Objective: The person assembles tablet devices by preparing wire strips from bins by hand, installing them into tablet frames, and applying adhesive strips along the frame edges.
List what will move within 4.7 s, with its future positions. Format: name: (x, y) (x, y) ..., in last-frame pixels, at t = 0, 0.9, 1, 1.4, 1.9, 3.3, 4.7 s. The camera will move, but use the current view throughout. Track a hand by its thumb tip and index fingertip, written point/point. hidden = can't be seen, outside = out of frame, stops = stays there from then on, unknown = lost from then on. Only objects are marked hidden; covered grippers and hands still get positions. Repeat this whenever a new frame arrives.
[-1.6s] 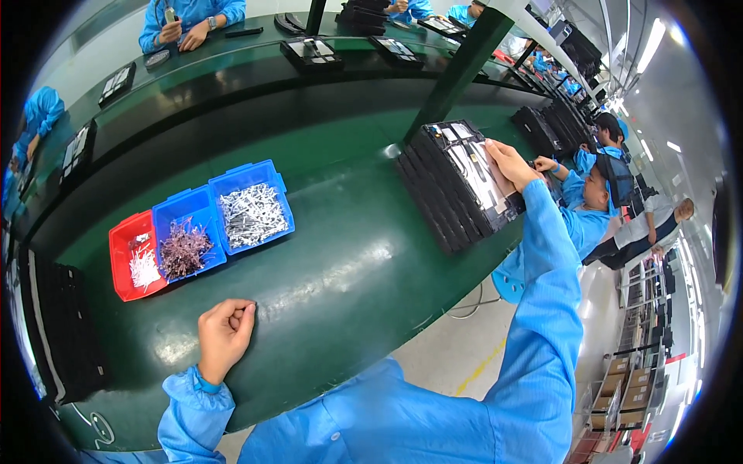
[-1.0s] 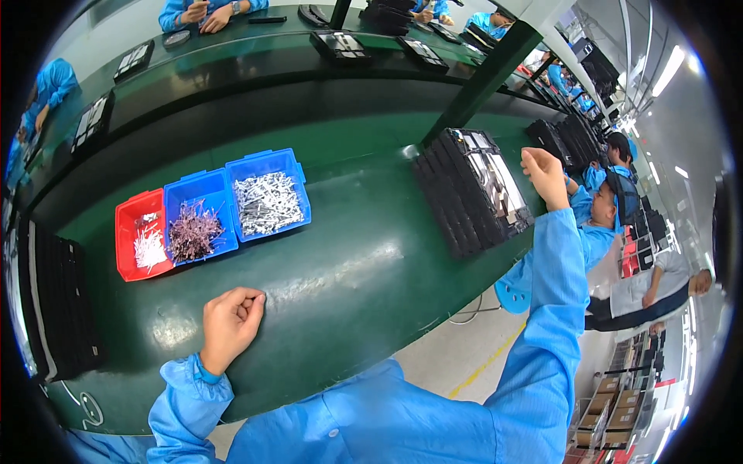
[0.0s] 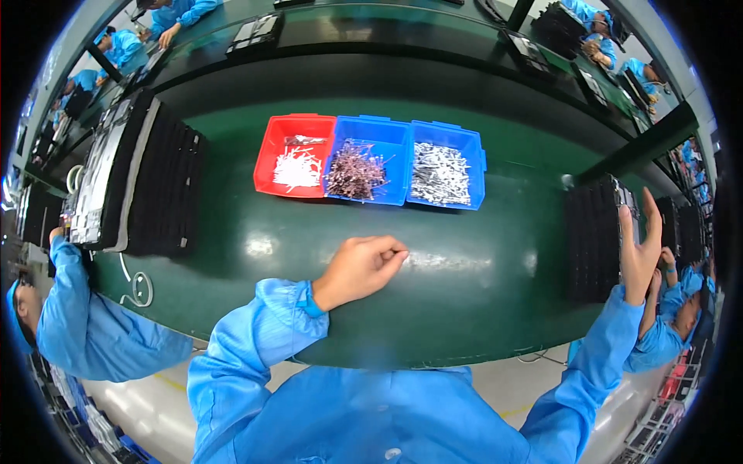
thin pinkish wire strip: hidden (317, 190) (319, 189) (313, 190) (386, 248) (404, 258) (401, 265)
left hand: (400, 256)/(400, 253) (318, 197)/(312, 189) (317, 195)/(312, 189) (309, 196)/(306, 189) (373, 249)/(377, 238) (395, 270)/(397, 251) (391, 268)/(398, 259)
right hand: (623, 209)/(641, 193) (520, 170)/(509, 178) (519, 170)/(508, 178) (518, 171)/(508, 178) (461, 221)/(459, 212) (411, 265)/(418, 262) (404, 270)/(410, 268)

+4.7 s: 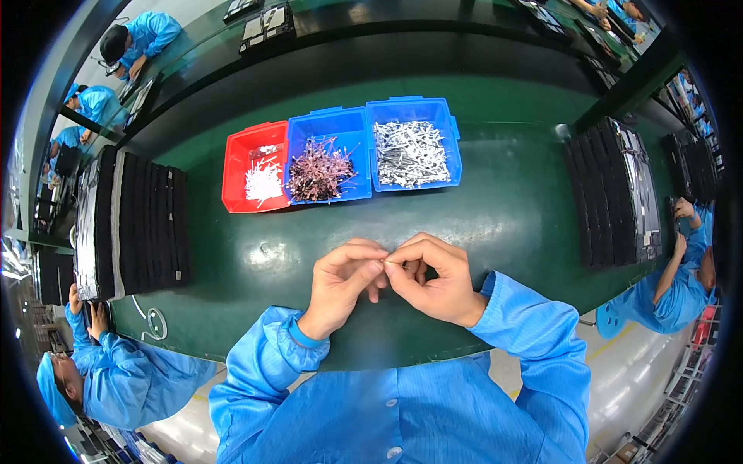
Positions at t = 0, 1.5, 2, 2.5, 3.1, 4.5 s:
black tablet frame on foam pad: (604, 79) (604, 79) (604, 79) (604, 79) (604, 79) (557, 65)
thin pinkish wire strip: (384, 261) hidden (401, 252) (398, 248) (406, 256) (417, 263)
left hand: (376, 265)/(382, 254) (400, 251)/(397, 245) (390, 248)/(389, 244) (387, 246)/(384, 244) (389, 250)/(387, 248) (400, 258)/(399, 254)
right hand: (387, 267)/(391, 263) (532, 118)/(532, 116) (512, 129)/(511, 125) (512, 126)/(511, 124) (518, 124)/(516, 118) (561, 74)/(545, 83)

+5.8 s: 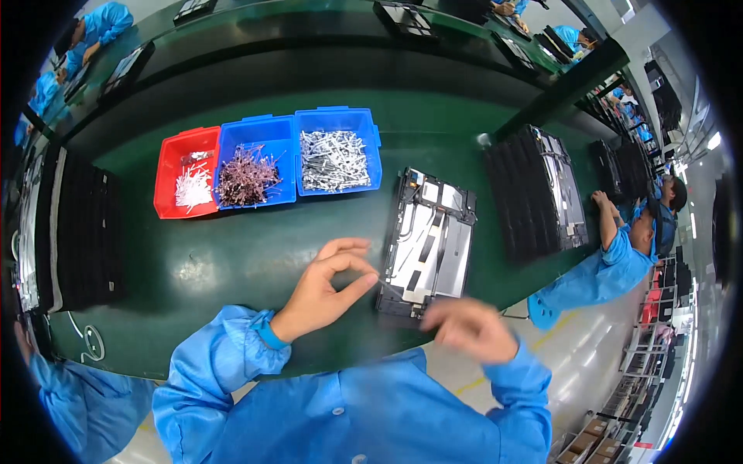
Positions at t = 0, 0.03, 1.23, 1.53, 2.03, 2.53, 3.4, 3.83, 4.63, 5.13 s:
black tablet frame on foam pad: (428, 247) (428, 247) (351, 307) stops
thin pinkish wire strip: (387, 284) (388, 277) (317, 302) (310, 281) (312, 280) (310, 280) (306, 280) (304, 281) (304, 281) hidden
left hand: (369, 282)/(369, 275) (376, 278)/(376, 271) (314, 304)/(314, 295) (299, 289)/(300, 279) (300, 287)/(301, 277) (296, 286)/(293, 267) (296, 281)/(290, 280) stops
right hand: (441, 345)/(430, 331) (453, 307)/(450, 286) (381, 242)/(390, 216) (327, 298)/(321, 273) (325, 291)/(321, 283) (322, 284)/(321, 278) (320, 288)/(317, 279) (319, 289)/(319, 281) (318, 289)/(320, 285) (328, 284)/(332, 282)

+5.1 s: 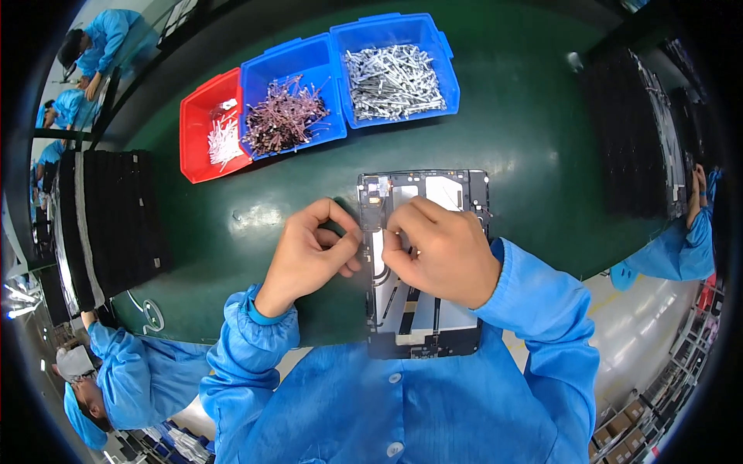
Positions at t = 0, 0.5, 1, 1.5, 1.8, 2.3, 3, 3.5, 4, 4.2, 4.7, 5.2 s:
black tablet frame on foam pad: (424, 264) (424, 264) (424, 264) (424, 264) (424, 264) (424, 264) (424, 264) (421, 265) (423, 281) (366, 242) (351, 235) (359, 228)
small white strip: hidden hidden (406, 93) (368, 207) (364, 210) (370, 212) (392, 227) (451, 237) (459, 242) (493, 248) (410, 380) (414, 365)
left hand: (357, 235)/(350, 231) (367, 235)/(361, 223) (368, 220)/(364, 215) (357, 211)/(357, 203) (345, 227)/(349, 218) (356, 230)/(354, 214) (213, 161)/(215, 155) (368, 307)/(351, 254) (408, 282)/(409, 270) (376, 300)/(372, 266) (385, 281)/(373, 265) (381, 271)/(357, 238)
right hand: (395, 239)/(399, 237) (401, 175)/(408, 172) (404, 91)/(409, 91) (383, 203)/(386, 201) (378, 202)/(376, 205) (376, 215)/(380, 212) (401, 224)/(398, 215) (452, 240)/(460, 240) (461, 241)/(466, 241) (501, 245)/(511, 238) (417, 374)/(430, 369) (421, 363)/(431, 362)

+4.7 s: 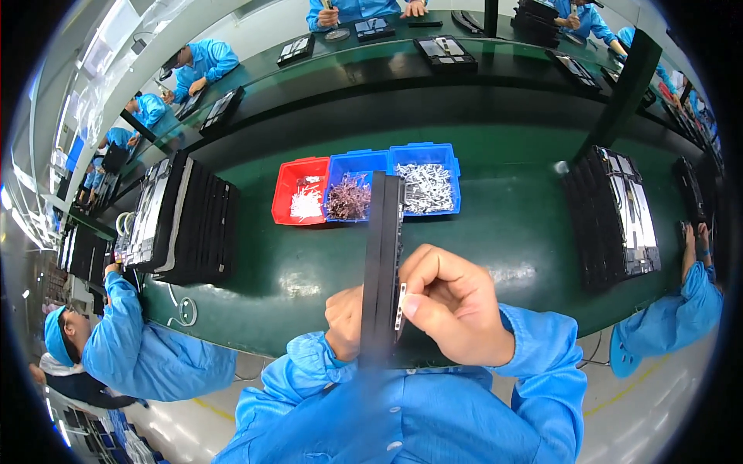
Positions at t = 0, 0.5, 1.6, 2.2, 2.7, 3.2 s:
black tablet frame on foam pad: (383, 267) (388, 267) (397, 269) (399, 269) (404, 270) (360, 263)
small white strip: (401, 306) (403, 308) (411, 312) (417, 312) (426, 309) hidden
left hand: (397, 304)/(392, 285) (395, 302)/(386, 270) (395, 301)/(388, 264) (394, 297)/(388, 265) (404, 298)/(395, 264) (351, 306)/(348, 292)
right hand: (404, 302)/(410, 301) (407, 308)/(412, 306) (413, 315)/(420, 314) (418, 298)/(419, 284) (422, 328)/(429, 281) (483, 262)/(487, 225)

